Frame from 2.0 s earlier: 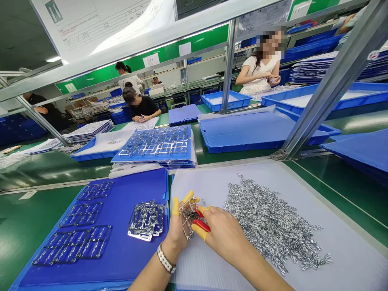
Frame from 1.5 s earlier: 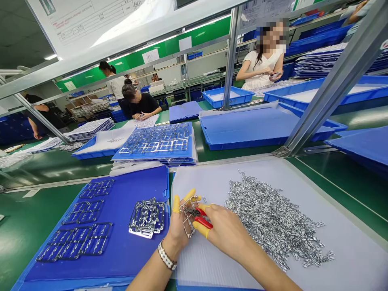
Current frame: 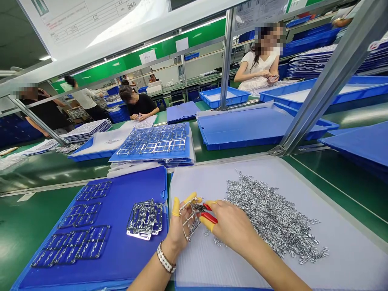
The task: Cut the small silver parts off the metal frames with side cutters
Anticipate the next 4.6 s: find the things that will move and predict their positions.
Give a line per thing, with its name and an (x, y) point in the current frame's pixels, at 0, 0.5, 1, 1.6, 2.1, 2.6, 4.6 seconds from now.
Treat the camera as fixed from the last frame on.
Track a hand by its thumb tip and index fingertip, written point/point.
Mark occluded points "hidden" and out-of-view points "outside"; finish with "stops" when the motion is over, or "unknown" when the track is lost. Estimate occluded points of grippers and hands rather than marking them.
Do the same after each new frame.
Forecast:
red-handled side cutters: (206, 213) (213, 219) (207, 221) (203, 230) (198, 229) (224, 228) (210, 231)
silver metal grid frame: (190, 218) (190, 217) (188, 216) (188, 215) (187, 215) (193, 210) hidden
silver metal grid frame: (95, 242) (95, 242) (95, 242) (95, 242) (95, 242) (95, 242) (105, 230)
left hand: (177, 196)/(195, 194) (175, 194)/(193, 194) (172, 195)/(191, 192) (170, 195)/(188, 191) (170, 196)/(186, 190) (186, 205)/(200, 196) (75, 220)/(111, 192)
right hand: (205, 215)/(208, 212) (212, 220)/(215, 215) (207, 222)/(211, 217) (205, 229)/(207, 225) (203, 229)/(205, 227) (219, 228)/(216, 209) (208, 233)/(201, 214)

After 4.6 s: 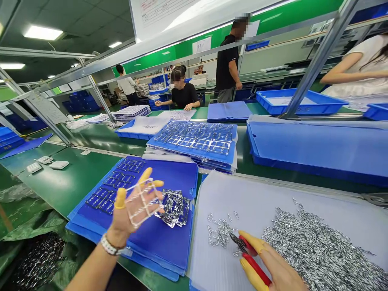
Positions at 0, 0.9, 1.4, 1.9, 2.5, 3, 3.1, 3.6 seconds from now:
red-handled side cutters: (249, 255) (239, 252) (239, 249) (250, 240) (249, 238) (248, 238) (248, 238) (264, 251)
silver metal grid frame: (143, 203) (225, 228) (230, 227) (234, 233) stops
left hand: (126, 185)/(152, 171) (218, 196)/(243, 208) (225, 203)/(241, 206) (227, 205)/(249, 217) (228, 206)/(249, 218) (229, 207)/(249, 220) (229, 208)/(249, 221) (227, 206)/(256, 228)
right hand: (244, 255)/(239, 232) (240, 249)/(237, 229) (249, 250)/(245, 245) (251, 239)/(252, 224) (251, 237)/(251, 223) (258, 240)/(251, 225) (257, 239)/(251, 227) (269, 252)/(268, 241)

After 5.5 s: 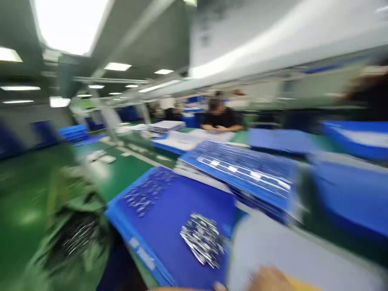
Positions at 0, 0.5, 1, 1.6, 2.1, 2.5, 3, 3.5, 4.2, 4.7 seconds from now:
silver metal grid frame: hidden hidden (258, 275) (267, 289) (266, 283) (266, 282) (267, 286) stops

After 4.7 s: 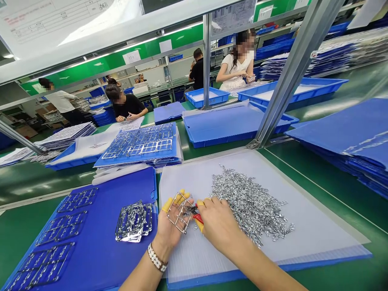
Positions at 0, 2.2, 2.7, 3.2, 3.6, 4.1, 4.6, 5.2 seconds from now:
red-handled side cutters: (196, 214) hidden hidden (205, 220) (193, 216) (189, 215) (190, 216) (192, 217)
silver metal grid frame: (72, 226) (72, 226) (86, 225) (155, 204) (181, 209) stops
left hand: (174, 197)/(183, 191) (92, 214)/(91, 206) (105, 212)/(95, 201) (124, 191)/(147, 175) (169, 192)/(180, 185) (170, 194)/(179, 186) (176, 199)/(182, 189) (174, 196)/(185, 190)

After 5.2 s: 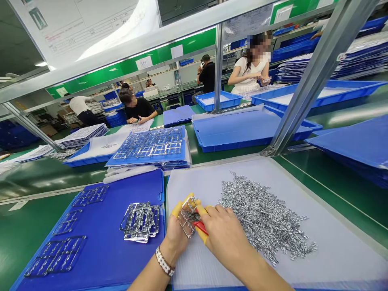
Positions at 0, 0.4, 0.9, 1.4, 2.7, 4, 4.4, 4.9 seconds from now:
red-handled side cutters: (199, 223) (202, 214) (207, 220) (202, 219) (209, 204) (196, 223) (202, 215) (206, 221)
silver metal grid frame: (188, 216) (188, 216) (186, 214) (185, 214) (197, 211) (185, 217) (186, 218) (184, 215)
left hand: (182, 200)/(193, 195) (183, 200)/(193, 195) (176, 197)/(189, 194) (177, 199)/(188, 194) (205, 228)/(193, 195) (178, 200)/(188, 194) (178, 200)/(193, 196) (172, 196)/(188, 194)
right hand: (202, 222)/(198, 208) (204, 214)/(203, 204) (209, 219)/(208, 211) (208, 219)/(207, 216) (199, 205)/(201, 197) (197, 222)/(196, 214) (202, 214)/(204, 206) (206, 221)/(208, 216)

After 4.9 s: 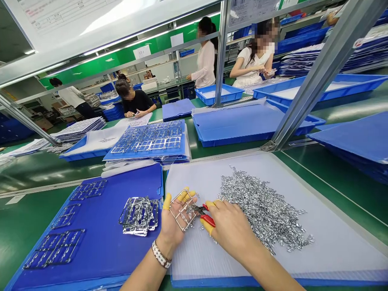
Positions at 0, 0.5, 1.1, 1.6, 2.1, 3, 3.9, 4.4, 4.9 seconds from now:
red-handled side cutters: (206, 215) (201, 215) (196, 223) (193, 224) (220, 217) (216, 220) (226, 223) (225, 226) (206, 221)
silver metal grid frame: (184, 209) (184, 211) (183, 209) (185, 210) (177, 204) hidden hidden hidden hidden
silver metal grid frame: (67, 247) (67, 247) (67, 247) (67, 247) (67, 247) (68, 244) (102, 230) stops
left hand: (171, 191)/(188, 189) (173, 193)/(187, 190) (170, 192)/(184, 188) (168, 193)/(181, 188) (172, 208)/(180, 189) (83, 247)/(85, 234) (189, 222)/(195, 224) (186, 215)/(190, 215) (196, 212)/(198, 201)
right hand: (206, 215)/(208, 210) (207, 214)/(206, 212) (196, 222)/(196, 216) (199, 223)/(197, 218) (218, 219)/(216, 205) (212, 221)/(208, 207) (224, 223)/(219, 212) (225, 226)/(219, 214) (203, 220)/(196, 210)

